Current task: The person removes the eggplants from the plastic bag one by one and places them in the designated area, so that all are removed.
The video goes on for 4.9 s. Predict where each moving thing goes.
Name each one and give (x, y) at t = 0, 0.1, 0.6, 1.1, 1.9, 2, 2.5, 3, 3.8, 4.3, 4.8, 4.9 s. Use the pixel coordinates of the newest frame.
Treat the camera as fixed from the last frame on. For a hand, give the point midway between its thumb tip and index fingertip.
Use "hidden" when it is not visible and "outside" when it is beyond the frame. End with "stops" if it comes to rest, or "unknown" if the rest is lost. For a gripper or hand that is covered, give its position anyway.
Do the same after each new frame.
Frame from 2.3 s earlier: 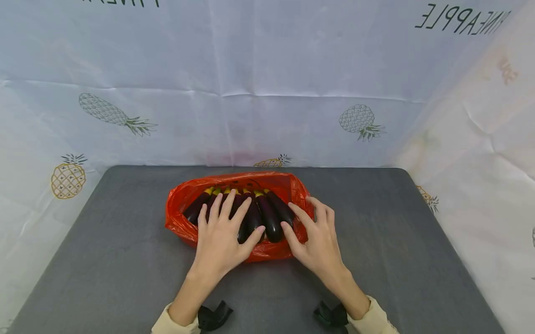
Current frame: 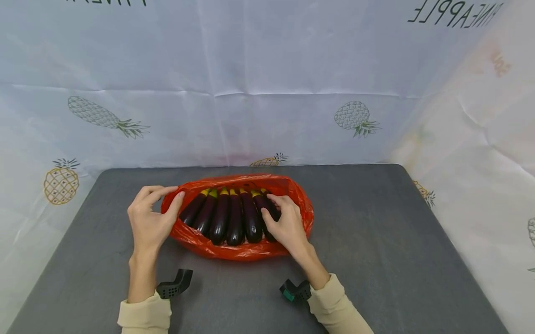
purple eggplant: (274, 209) (274, 209) (278, 207) (281, 208) (282, 208) (282, 207) (281, 206) (277, 207) (275, 209) (274, 214) (276, 221) (276, 220)
right hand: (263, 204) (265, 204) (273, 203) (277, 205) (278, 208) (278, 207) (276, 205) (273, 207) (271, 209) (270, 215) (274, 220) (274, 220)

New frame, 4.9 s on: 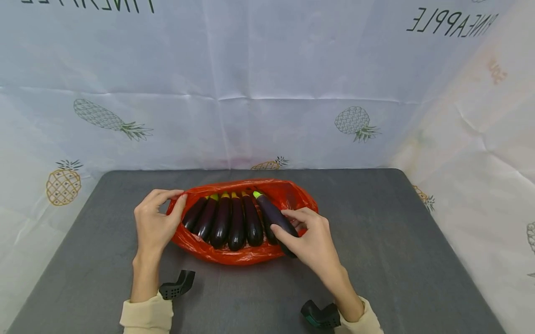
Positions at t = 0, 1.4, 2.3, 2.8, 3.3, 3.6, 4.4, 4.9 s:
purple eggplant: (278, 223) (330, 196) (324, 201) (321, 205) stops
right hand: (275, 222) (335, 194) (328, 201) (324, 206) stops

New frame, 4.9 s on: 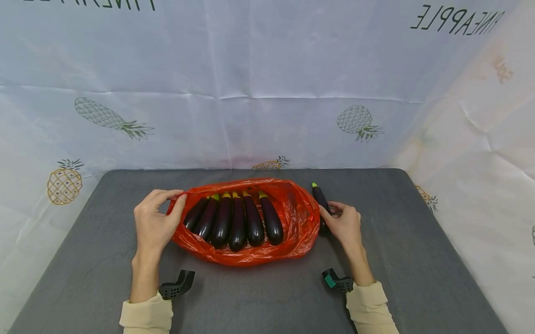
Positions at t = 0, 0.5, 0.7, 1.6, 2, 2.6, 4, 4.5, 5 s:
right hand: (325, 206) (328, 199) (331, 195) (311, 198) (301, 203) (278, 209) (266, 214) stops

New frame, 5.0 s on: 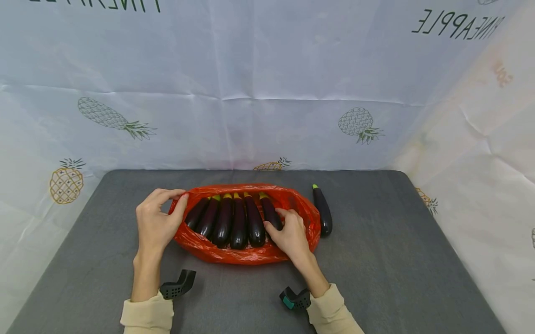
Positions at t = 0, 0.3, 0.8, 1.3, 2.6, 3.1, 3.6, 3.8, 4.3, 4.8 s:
purple eggplant: (273, 216) (272, 215) (267, 217) (261, 220) (292, 199) (311, 193) (328, 189) (333, 190) (339, 193) (339, 198)
right hand: (269, 218) (269, 216) (263, 218) (257, 223) (293, 202) (314, 194) (333, 191) (337, 191) (343, 193) (345, 199)

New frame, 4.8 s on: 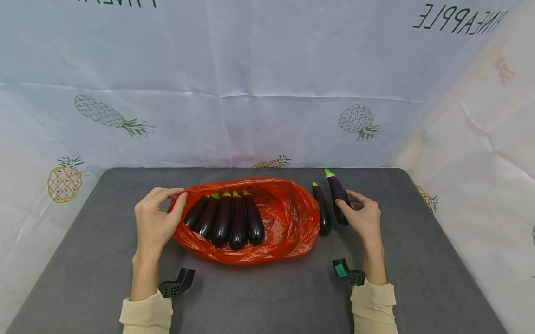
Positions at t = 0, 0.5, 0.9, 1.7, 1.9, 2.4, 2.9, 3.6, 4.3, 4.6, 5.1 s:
purple eggplant: (339, 196) (339, 197) (338, 199) (335, 204) stops
right hand: (345, 197) (345, 200) (344, 202) (340, 206) (339, 206) (340, 205) (339, 205) (340, 196) (329, 191) (311, 195) (281, 205)

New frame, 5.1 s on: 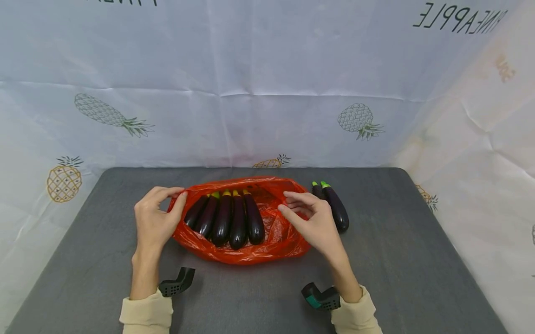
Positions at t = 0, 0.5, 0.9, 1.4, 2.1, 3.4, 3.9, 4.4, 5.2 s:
purple eggplant: (254, 219) (254, 219) (254, 219) (254, 219) (254, 217) (255, 216) (254, 215) (249, 216) (241, 217)
right hand: (282, 204) (267, 209) (257, 210) (250, 206) (251, 208) (250, 214) (250, 215) (245, 216) (237, 219)

